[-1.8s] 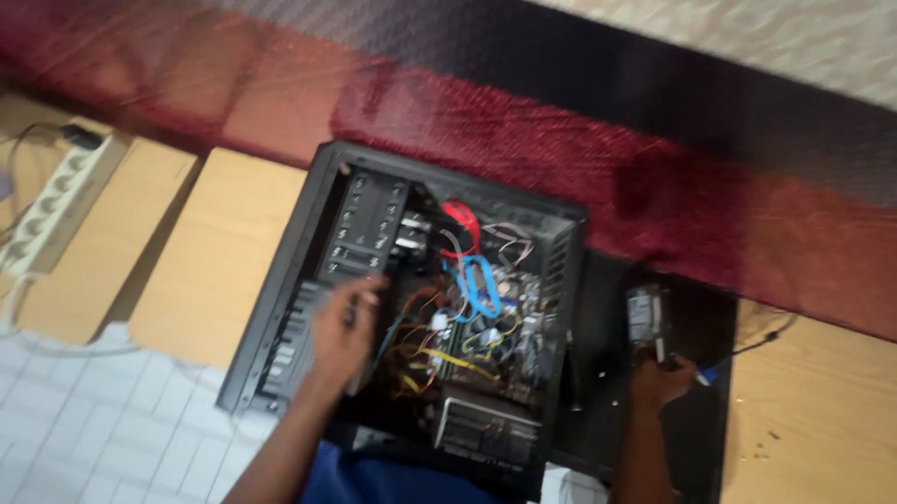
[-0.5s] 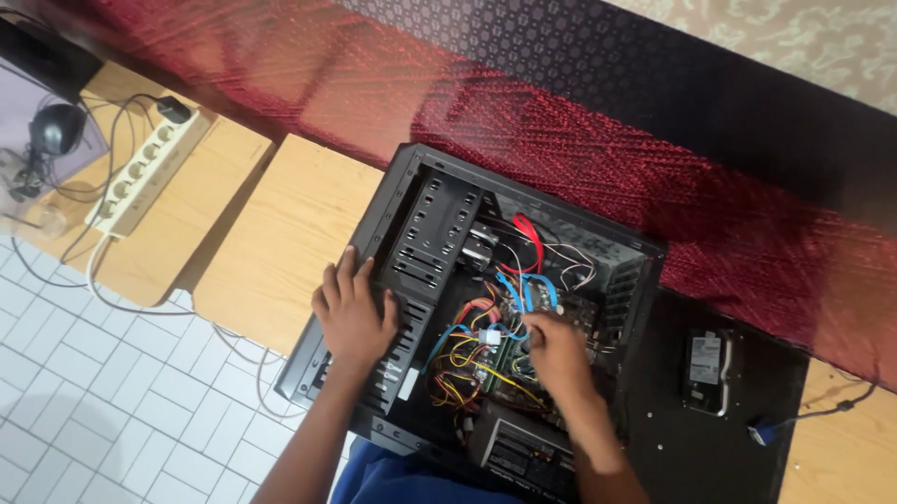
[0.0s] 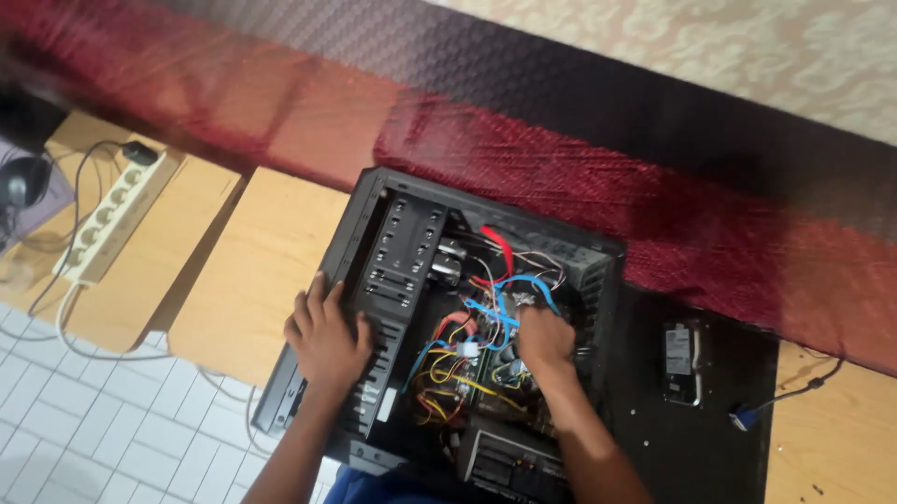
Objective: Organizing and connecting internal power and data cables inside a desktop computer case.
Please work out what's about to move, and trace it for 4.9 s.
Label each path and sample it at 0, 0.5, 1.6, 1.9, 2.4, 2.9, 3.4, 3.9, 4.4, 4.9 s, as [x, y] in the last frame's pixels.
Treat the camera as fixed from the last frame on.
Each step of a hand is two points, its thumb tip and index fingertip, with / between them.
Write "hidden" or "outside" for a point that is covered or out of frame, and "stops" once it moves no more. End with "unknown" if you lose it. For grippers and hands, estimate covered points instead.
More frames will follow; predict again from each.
blue SATA data cable: [507, 297] [508, 291] [508, 294] [515, 295] [533, 295] [522, 288] [539, 300] stops
left hand: [364, 318]/[342, 283] [469, 312]/[471, 301] [477, 297]/[473, 290] [481, 299]/[479, 290] [457, 321]/[461, 295] [468, 332]/[473, 311] [470, 327]/[451, 296] [468, 270]/[458, 220] [470, 280]/[457, 236] [470, 280]/[457, 238]
right hand: [526, 326]/[524, 324] [523, 314]/[517, 313] [478, 300]/[477, 285] [486, 296]/[484, 284] [496, 309]/[493, 302] [511, 348]/[504, 334] [513, 382]/[505, 366] [483, 278]/[480, 274] [482, 286]/[477, 265] [492, 281]/[488, 267]

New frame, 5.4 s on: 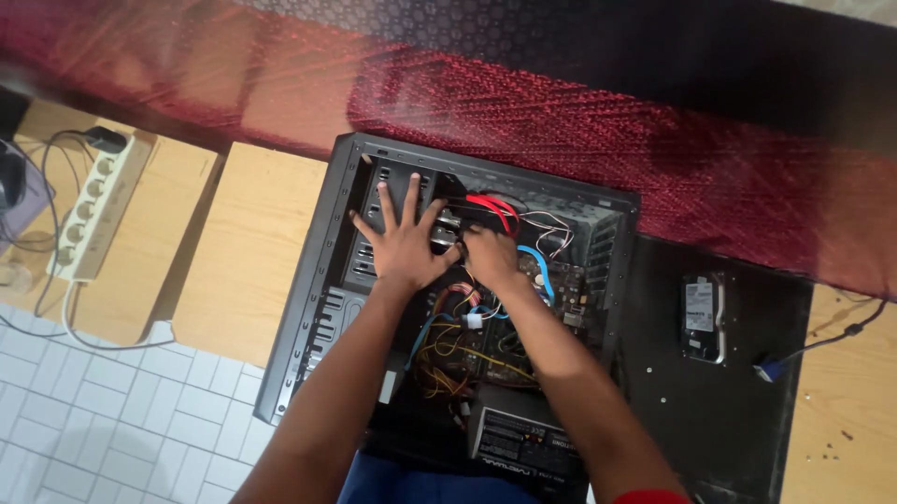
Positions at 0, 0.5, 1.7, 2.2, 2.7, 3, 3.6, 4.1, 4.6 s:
blue SATA data cable: [537, 266] [537, 266] [537, 266] [537, 266] [537, 266] [537, 266] [537, 266] [537, 266] [515, 262]
right hand: [473, 255]/[466, 243] [467, 257]/[461, 229] [530, 272]/[521, 258] [557, 256]/[552, 251] [556, 259]/[550, 254] [554, 268]/[544, 269] [463, 336]/[466, 320] [515, 332]/[515, 322] [529, 295]/[529, 297]

